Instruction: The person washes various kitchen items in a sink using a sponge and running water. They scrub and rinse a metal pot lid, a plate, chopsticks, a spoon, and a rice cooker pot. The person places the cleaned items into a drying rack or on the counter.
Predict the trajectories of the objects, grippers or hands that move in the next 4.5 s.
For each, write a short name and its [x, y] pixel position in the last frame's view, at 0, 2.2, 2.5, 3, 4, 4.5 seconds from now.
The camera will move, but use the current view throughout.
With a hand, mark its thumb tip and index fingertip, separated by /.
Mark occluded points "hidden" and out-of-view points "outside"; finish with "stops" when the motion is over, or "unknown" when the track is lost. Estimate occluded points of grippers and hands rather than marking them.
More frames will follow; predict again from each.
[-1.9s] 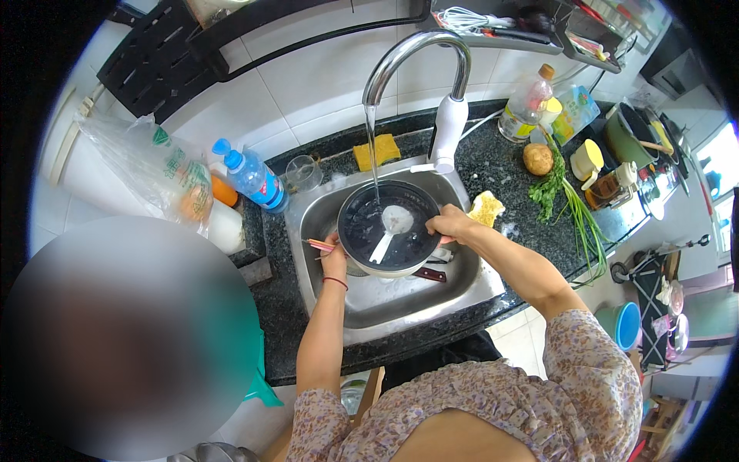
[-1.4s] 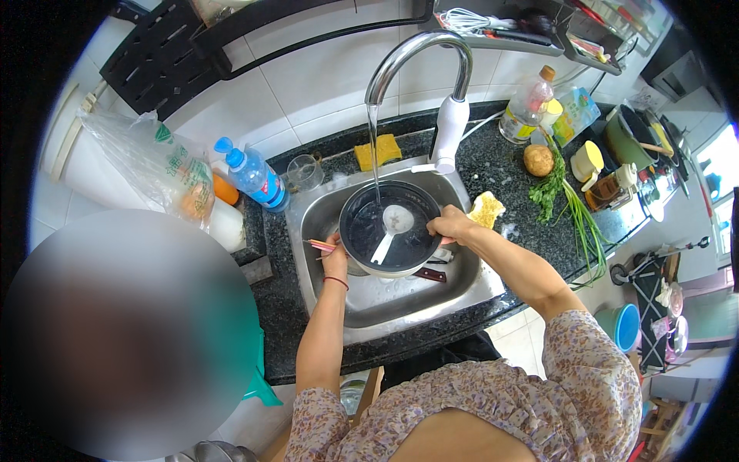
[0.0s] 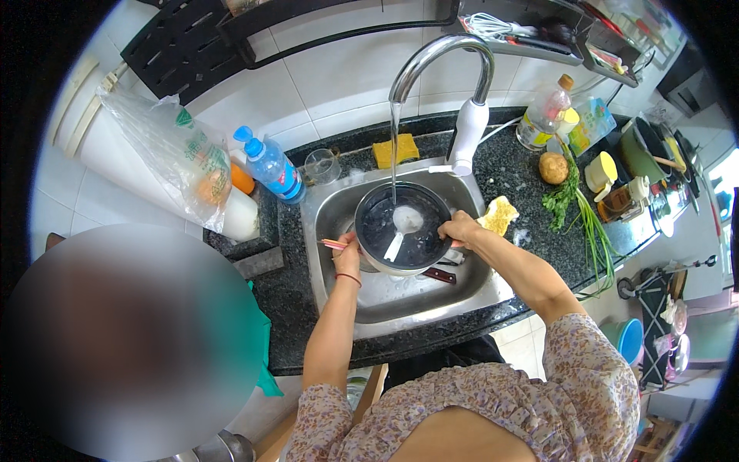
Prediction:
black-lined rice cooker pot: [403, 229] [558, 262] [556, 247] stops
white rice paddle: [404, 228] [556, 254] [555, 245] stops
bunch of pink chopsticks: [336, 245] [391, 203] [383, 209] [361, 213] [392, 187] [401, 219]
left hand: [356, 236]/[357, 233] [404, 196]/[408, 192] [394, 192]/[397, 190] [371, 208]/[374, 206] [383, 173]/[397, 168] [403, 209]/[403, 191]
right hand: [440, 233]/[446, 228] [584, 275]/[588, 284] [577, 210]/[578, 200] [371, 162]/[376, 182] [398, 178]/[392, 175] [402, 190]/[394, 191]

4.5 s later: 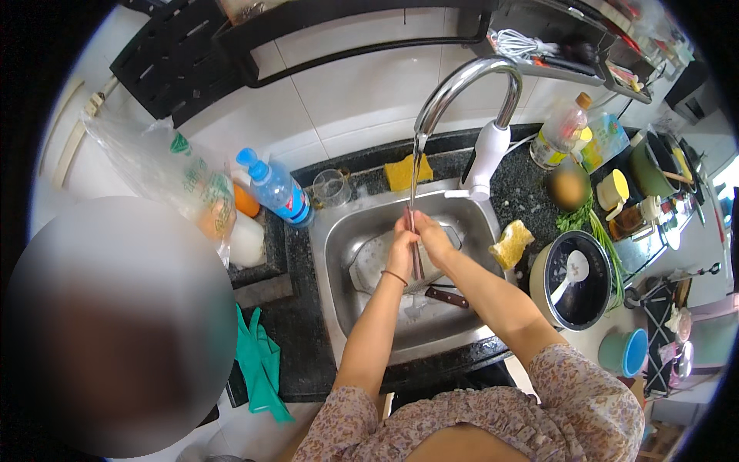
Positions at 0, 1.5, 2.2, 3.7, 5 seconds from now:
bunch of pink chopsticks: [415, 244] [402, 235] [412, 230] stops
left hand: [416, 234]/[416, 214] [413, 231]/[415, 229] [418, 227]/[426, 224] [420, 229]/[427, 209] [411, 225]/[418, 206]
right hand: [416, 214]/[407, 214] [405, 209]/[398, 195] [405, 208]/[400, 200] [405, 202]/[406, 200] [403, 190]/[395, 185]

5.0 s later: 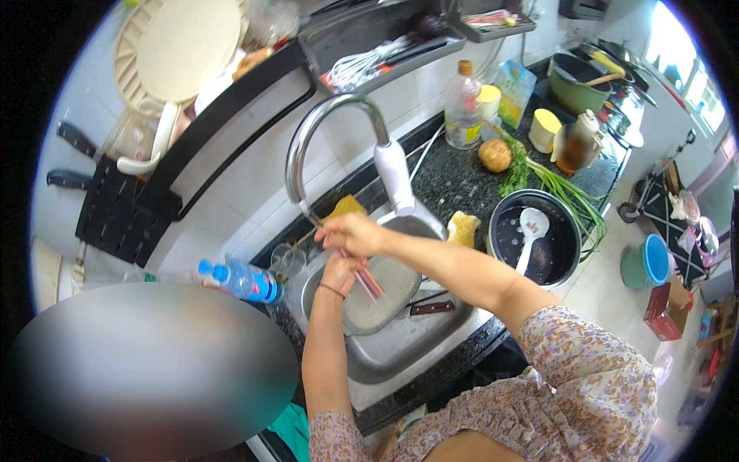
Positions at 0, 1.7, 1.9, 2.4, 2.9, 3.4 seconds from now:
bunch of pink chopsticks: [359, 269] [327, 246] [293, 247] [353, 237] [468, 195] [541, 17]
left hand: [359, 264]/[358, 245] [322, 224]/[324, 214] [304, 231]/[303, 220] [329, 235]/[340, 224] [336, 235]/[344, 248] [343, 244]/[339, 242]
right hand: [330, 242]/[322, 241] [372, 248]/[358, 261] [335, 242]/[333, 254] [361, 208]/[361, 218] [468, 160]/[472, 171] [566, 13]/[560, 15]

